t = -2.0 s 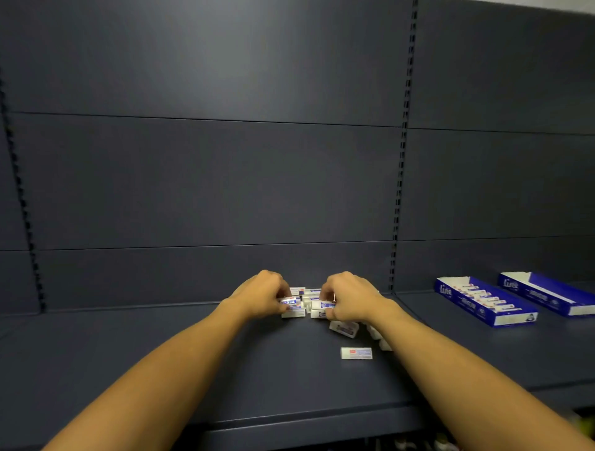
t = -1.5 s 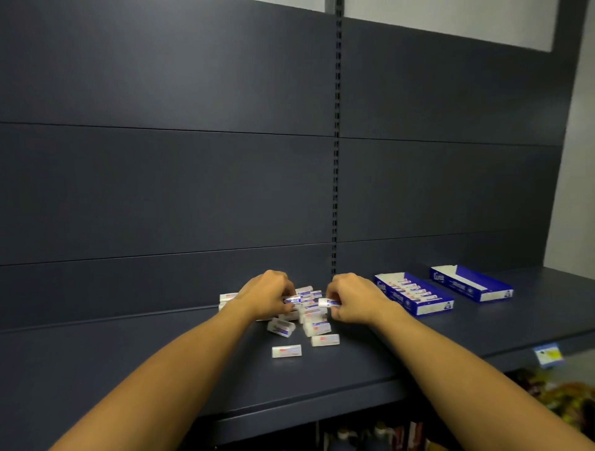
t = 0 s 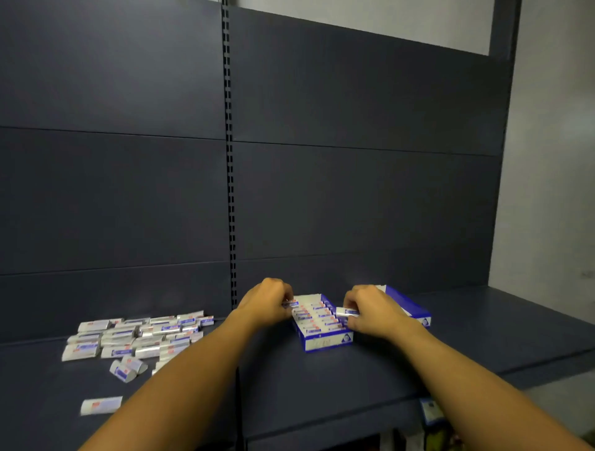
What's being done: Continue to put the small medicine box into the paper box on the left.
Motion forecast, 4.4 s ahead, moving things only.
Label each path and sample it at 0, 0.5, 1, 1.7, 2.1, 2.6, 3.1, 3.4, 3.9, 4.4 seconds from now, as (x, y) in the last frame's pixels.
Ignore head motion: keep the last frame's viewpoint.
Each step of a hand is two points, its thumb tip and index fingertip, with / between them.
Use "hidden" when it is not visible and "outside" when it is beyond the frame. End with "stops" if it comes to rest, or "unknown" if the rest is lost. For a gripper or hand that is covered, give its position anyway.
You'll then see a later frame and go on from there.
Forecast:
small white medicine box: (292, 304) (295, 292) (297, 288) (301, 299) stops
small white medicine box: (347, 312) (332, 291) (319, 284) (316, 293) (314, 296) (314, 298) stops
left hand: (290, 306)/(289, 298) (295, 294)/(294, 289) (294, 289)/(296, 284) (298, 300)/(298, 295) stops
right hand: (348, 319)/(347, 311) (328, 296)/(327, 289) (321, 287)/(317, 284) (318, 298)/(314, 293) (315, 300)/(313, 294) stops

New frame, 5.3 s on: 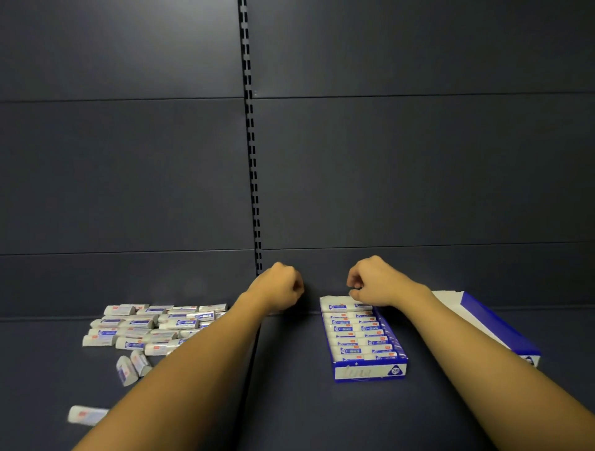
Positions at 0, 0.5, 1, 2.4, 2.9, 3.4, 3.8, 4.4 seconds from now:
small white medicine box: (88, 415) (88, 415) hidden (119, 370) (115, 366) (132, 364) (200, 346) (306, 350)
small white medicine box: (157, 406) (157, 406) (157, 406) (157, 406) (149, 403) (169, 395) (239, 373) (367, 365)
left hand: (296, 289)/(293, 294) (246, 299)/(254, 296) (160, 350)/(185, 336) (104, 396)/(102, 369) (95, 387)/(102, 364) (110, 385)/(123, 359) (183, 363)/(191, 342) (303, 364)/(305, 343)
right hand: (353, 292)/(351, 289) (334, 310)/(330, 294) (281, 359)/(271, 337) (160, 400)/(163, 394) (150, 413)/(159, 397) (174, 418)/(173, 389) (241, 390)/(242, 376) (372, 379)/(363, 356)

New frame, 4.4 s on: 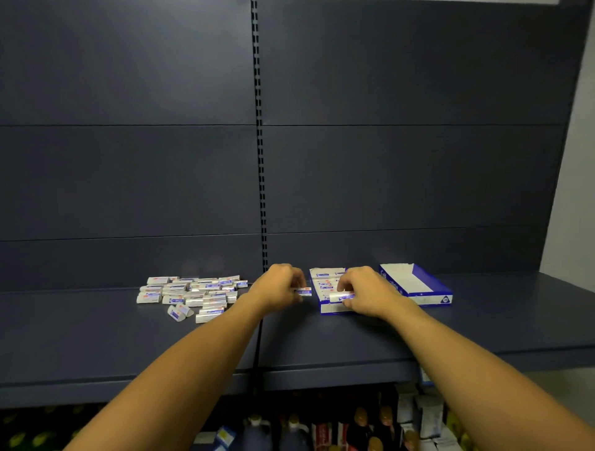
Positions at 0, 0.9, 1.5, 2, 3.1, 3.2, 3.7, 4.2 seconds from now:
small white medicine box: (302, 292) (320, 266) (325, 273) (325, 278) (326, 277) (326, 276) hidden hidden
small white medicine box: (341, 297) (353, 268) (342, 269) (339, 275) (335, 279) (336, 278) hidden hidden
left hand: (301, 298)/(302, 286) (320, 268)/(319, 263) (323, 274)/(323, 269) (324, 278)/(325, 270) (326, 276)/(326, 272) (325, 276)/(325, 272) (281, 269)/(283, 270) (220, 287)/(222, 285)
right hand: (344, 303)/(338, 291) (351, 270)/(350, 264) (342, 270)/(339, 266) (339, 276)/(335, 269) (338, 283)/(334, 275) (337, 281)/(334, 274) (332, 268)/(326, 262) (301, 277)/(294, 274)

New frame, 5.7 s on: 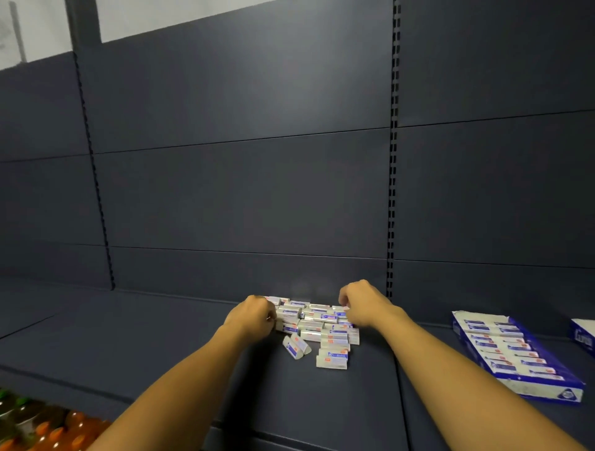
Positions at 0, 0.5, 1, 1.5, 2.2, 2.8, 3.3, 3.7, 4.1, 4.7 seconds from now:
small white medicine box: hidden hidden hidden (287, 302) (299, 299) (347, 314) (410, 339) (460, 358) (482, 341) (482, 322)
small white medicine box: (322, 317) (322, 317) (322, 317) (320, 316) (351, 310) (433, 343) (537, 388) outside outside (526, 334)
left hand: (269, 319)/(272, 318) (283, 312)/(289, 308) (283, 315)/(287, 309) (280, 308)/(285, 295) (295, 304)/(301, 294) (343, 319)/(346, 308) (401, 342)/(406, 332) (452, 362)/(451, 349) (482, 346)/(478, 334) (482, 327)/(479, 315)
right hand: (358, 311)/(343, 305) (354, 307)/(341, 303) (331, 317)/(327, 311) (327, 324)/(325, 314) (354, 314)/(351, 310) (448, 351)/(446, 349) (556, 403)/(548, 389) outside outside (528, 338)/(522, 324)

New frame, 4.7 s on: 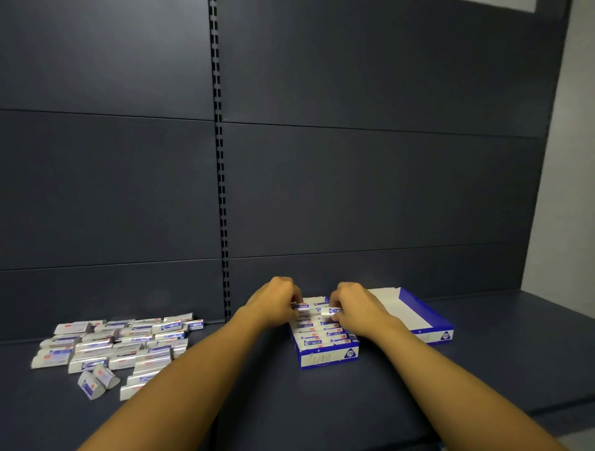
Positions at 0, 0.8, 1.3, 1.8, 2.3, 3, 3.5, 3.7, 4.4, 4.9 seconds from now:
small white medicine box: (331, 311) (319, 309) (319, 311) (317, 312) (317, 311) hidden hidden hidden hidden hidden
left hand: (301, 311)/(300, 301) (304, 313)/(306, 300) (301, 314)/(304, 306) (303, 313)/(304, 304) (301, 313)/(303, 305) (271, 303)/(274, 298) (178, 329)/(181, 320) (149, 338)/(151, 327) (7, 375)/(25, 360) (2, 375)/(26, 359)
right hand: (331, 314)/(329, 303) (321, 314)/(314, 299) (319, 316)/(313, 301) (317, 320)/(313, 304) (318, 319)/(315, 310) (312, 304)/(308, 296) (291, 307)/(288, 305) (277, 313)/(281, 313) (186, 341)/(182, 342) (164, 323)/(155, 321)

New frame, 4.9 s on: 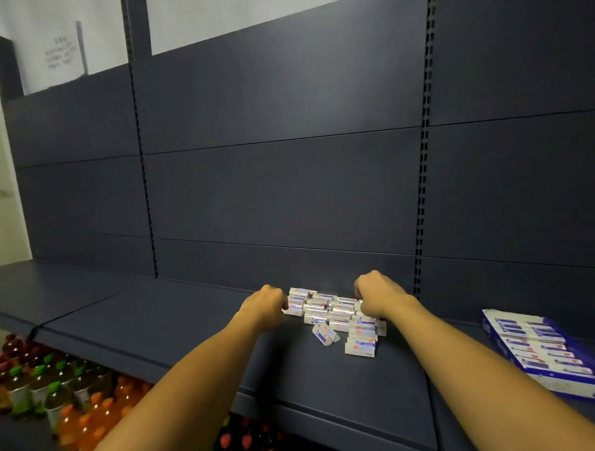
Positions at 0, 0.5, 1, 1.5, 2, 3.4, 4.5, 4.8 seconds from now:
small white medicine box: hidden hidden hidden (297, 290) (292, 288) (379, 302) (514, 337) (510, 326)
small white medicine box: hidden hidden hidden (339, 302) (339, 303) (459, 336) outside outside
left hand: (277, 310)/(285, 305) (284, 298)/(288, 294) (290, 298)/(296, 296) (290, 291)/(295, 286) (287, 295)/(290, 283) (367, 302)/(375, 298) (502, 340)/(509, 329) (502, 329)/(502, 318)
right hand: (374, 302)/(364, 299) (363, 289)/(355, 286) (370, 291)/(358, 289) (345, 304)/(342, 299) (348, 309)/(341, 302) (471, 344)/(468, 337) outside outside

